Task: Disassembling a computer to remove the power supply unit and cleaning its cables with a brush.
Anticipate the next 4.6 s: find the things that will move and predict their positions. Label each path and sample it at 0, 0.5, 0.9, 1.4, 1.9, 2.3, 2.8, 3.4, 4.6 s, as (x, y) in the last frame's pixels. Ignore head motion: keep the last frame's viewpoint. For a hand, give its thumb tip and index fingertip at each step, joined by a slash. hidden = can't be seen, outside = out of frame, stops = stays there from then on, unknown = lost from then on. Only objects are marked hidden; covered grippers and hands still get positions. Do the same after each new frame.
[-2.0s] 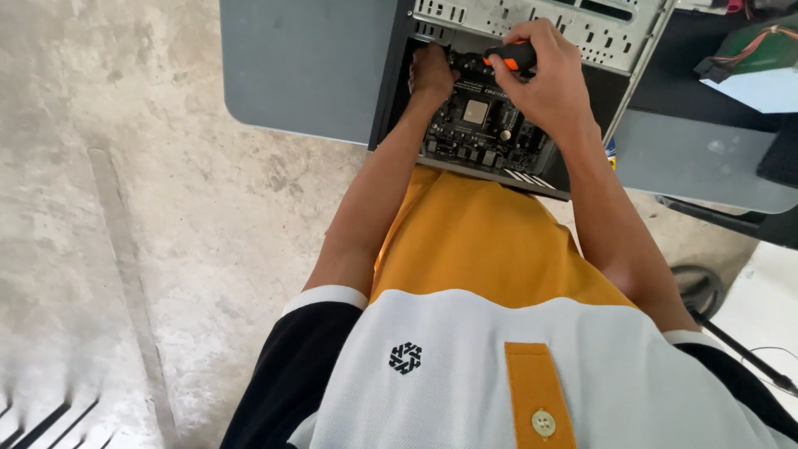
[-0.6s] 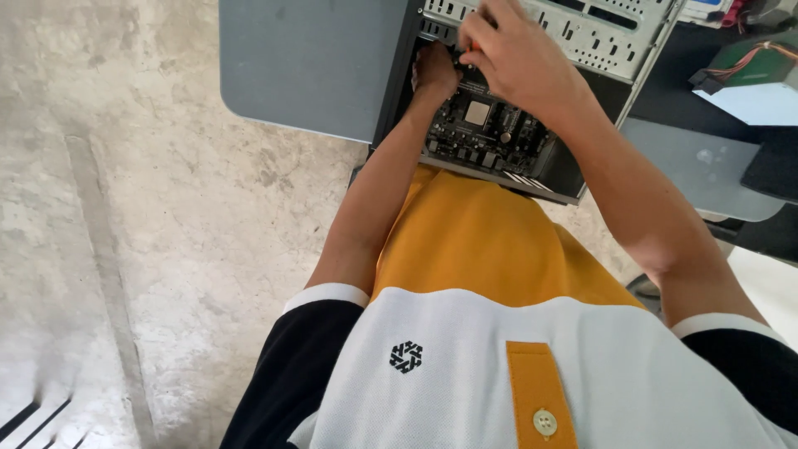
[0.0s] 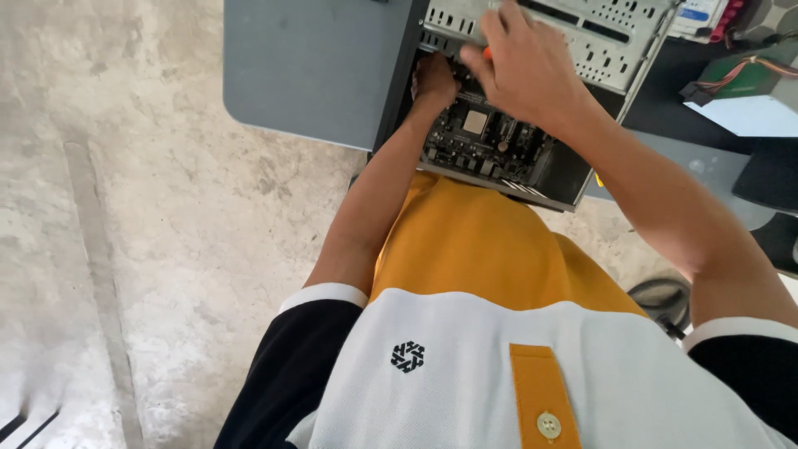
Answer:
orange and black screwdriver: (486, 55) (465, 64) (462, 59) (461, 68) (459, 70) (465, 67) (462, 72) (459, 73) (688, 175)
left hand: (458, 82)/(445, 63) (458, 80)/(443, 67) (456, 80)/(441, 69) (454, 78)/(442, 66) (454, 77)/(442, 73) (456, 82)/(441, 74) (457, 81)/(439, 68) (455, 69)/(442, 78) (473, 78)/(469, 89)
right hand: (465, 55)/(481, 30) (475, 68)/(477, 44) (466, 74)/(471, 39) (449, 61)/(480, 25) (448, 59)/(471, 3) (469, 69)/(472, 33) (464, 65)/(476, 40) (458, 64)/(492, 41) (731, 99)/(690, 117)

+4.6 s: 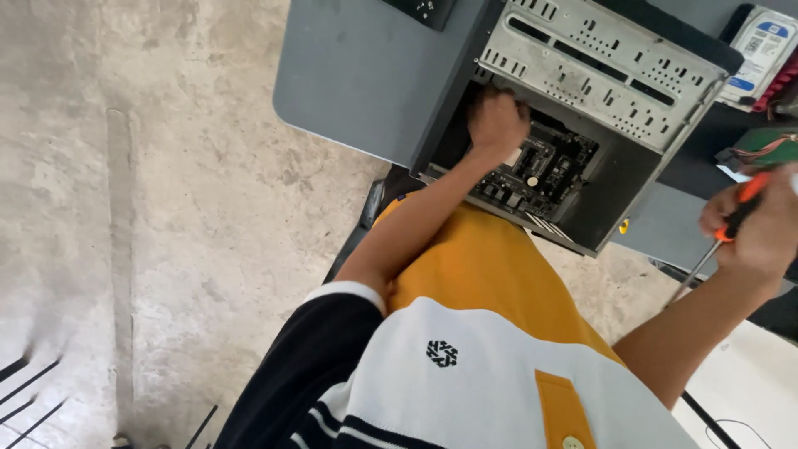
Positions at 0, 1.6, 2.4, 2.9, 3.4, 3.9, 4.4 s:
orange and black screwdriver: (726, 232) (691, 214) (748, 189) (733, 192) (749, 260) (680, 229) (629, 191)
small screw: hidden outside (573, 86) (619, 142) (592, 163) (551, 150) (523, 131)
left hand: (524, 106)/(517, 116) outside (565, 95)/(577, 77) (613, 152)/(622, 140) (584, 168)/(597, 159) (542, 155)/(554, 145) (515, 135)/(525, 129)
right hand: (780, 165)/(735, 176) (726, 213)/(718, 199) (786, 198)/(796, 188) (766, 192)/(776, 179) outside (782, 308)/(749, 254) (724, 222)/(684, 218)

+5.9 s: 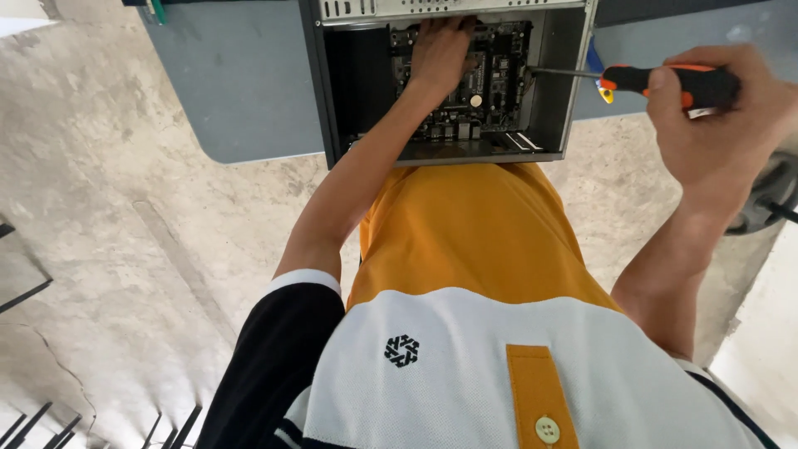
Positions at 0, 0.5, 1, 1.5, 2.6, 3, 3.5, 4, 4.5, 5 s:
orange and black screwdriver: (611, 79) (583, 104) (563, 130) (561, 129) (565, 130) (561, 132) (559, 136) (555, 128) (559, 120) (565, 128)
left hand: (471, 59)/(471, 19) (469, 47)/(477, 28) (459, 42)/(478, 31) (462, 38)/(479, 28) (563, 62)/(542, 40) (535, 57)/(545, 57) (553, 48)/(549, 47) (564, 31)/(549, 37) (547, 46)/(560, 50) (544, 42)/(563, 32)
right hand: (663, 70)/(675, 66) (600, 100)/(621, 94) (563, 130)/(582, 122) (561, 130)/(581, 120) (575, 140)/(582, 123) (571, 144)/(578, 125) (557, 138)/(583, 129) (567, 139)/(578, 119) (557, 128)/(579, 120) (561, 125)/(592, 113)

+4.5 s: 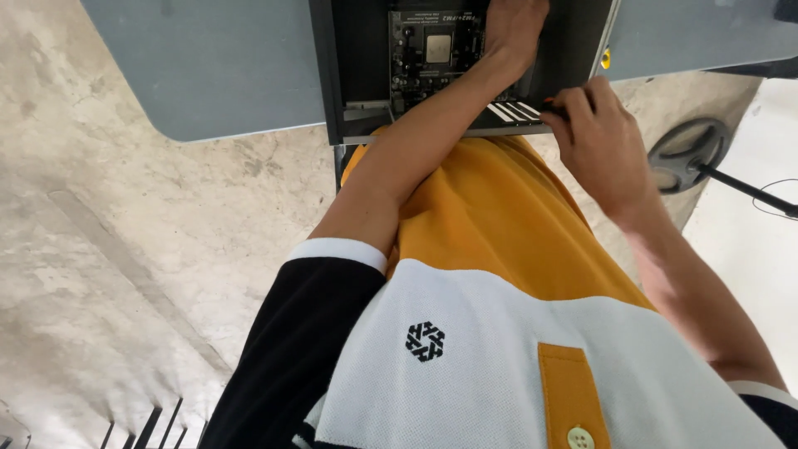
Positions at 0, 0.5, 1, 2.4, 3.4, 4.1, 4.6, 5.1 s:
orange and black screwdriver: (549, 106) (554, 114) (558, 113) (552, 107) (580, 107) (654, 50) (602, 7) (643, 11)
left hand: (519, 22)/(533, 27) (518, 17)/(538, 7) (534, 32)/(533, 5) (519, 31)/(532, 11) (523, 54)/(523, 7) (521, 50)/outside (478, 19)/outside (478, 7)/outside
right hand: (546, 114)/(569, 106) (550, 111)/(580, 99) (556, 126)/(568, 99) (550, 120)/(567, 109) (573, 99)/(595, 111) (674, 66)/(658, 70) (603, 29)/(625, 14) (575, 19)/outside

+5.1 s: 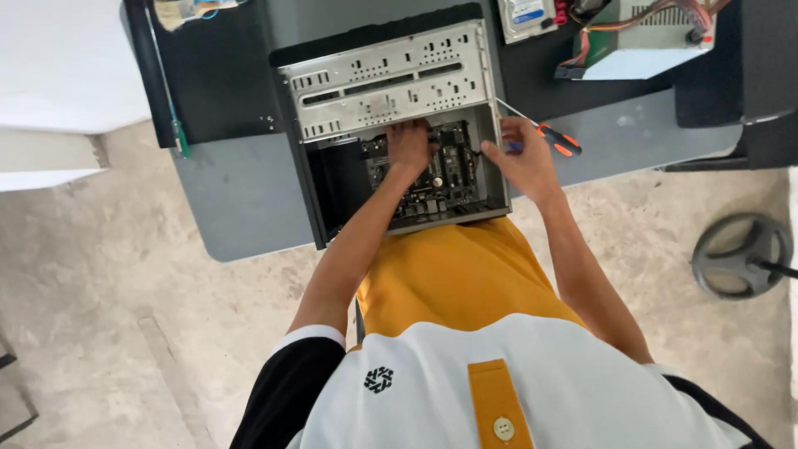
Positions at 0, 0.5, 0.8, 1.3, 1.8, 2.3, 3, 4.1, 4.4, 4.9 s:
gray power supply unit with cables: (648, 37) (648, 37) (648, 37) (642, 41) (671, 32) (596, 26) (391, 57) (364, 76) (357, 78) (357, 78)
paintbrush with blue and yellow handle: (509, 146) (509, 146) (509, 146) (509, 146) (509, 146) (509, 146) hidden (503, 154) (550, 145) (766, 150)
left hand: (439, 147)/(425, 126) (440, 142)/(444, 126) (428, 152)/(437, 131) (435, 155)/(432, 147) (454, 163)/(454, 156) (535, 146)/(464, 56) (358, 98)/(334, 61) (410, 38)/(367, 37) (537, 67)/(489, 32) (518, 31)/outside
right hand: (489, 142)/(506, 122) (504, 130)/(509, 123) (628, 79)/(623, 75) (663, 18)/outside outside/(749, 5) outside (426, 23)/(453, 33) (508, 182)/(516, 172) (550, 148)/(558, 139) outside

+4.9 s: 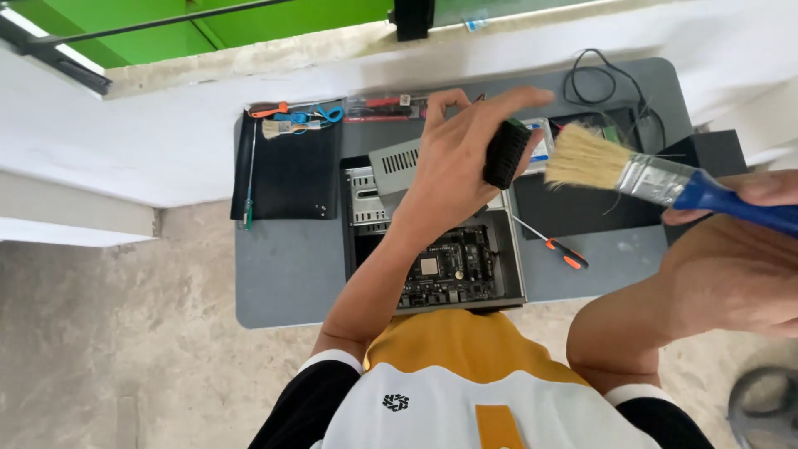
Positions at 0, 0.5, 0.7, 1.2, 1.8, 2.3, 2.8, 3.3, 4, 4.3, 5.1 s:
paintbrush with blue and yellow handle: (698, 191) (676, 250) (640, 264) (660, 257) (574, 169) (563, 164) (534, 177) (542, 169) (537, 129) (543, 132) (521, 139)
left hand: (542, 140)/(542, 110) (515, 146)/(528, 131) (519, 152)/(531, 135) (532, 157)/(551, 141) (469, 117)/(471, 70) (446, 133)/(467, 100) (426, 133)/(432, 92) (417, 140)/(437, 111) (443, 129)/(467, 111) (438, 129)/(456, 92) (420, 126)/(442, 90)
right hand: outside/(746, 202) (641, 207)/(616, 204) (612, 222)/(587, 223) (633, 233)/(604, 219) (524, 134)/(508, 140) (522, 134)/(499, 141) (499, 140)/(480, 146) (503, 126)/(484, 143) (495, 105)/(482, 131) (489, 105)/(476, 133) (479, 106)/(461, 132)

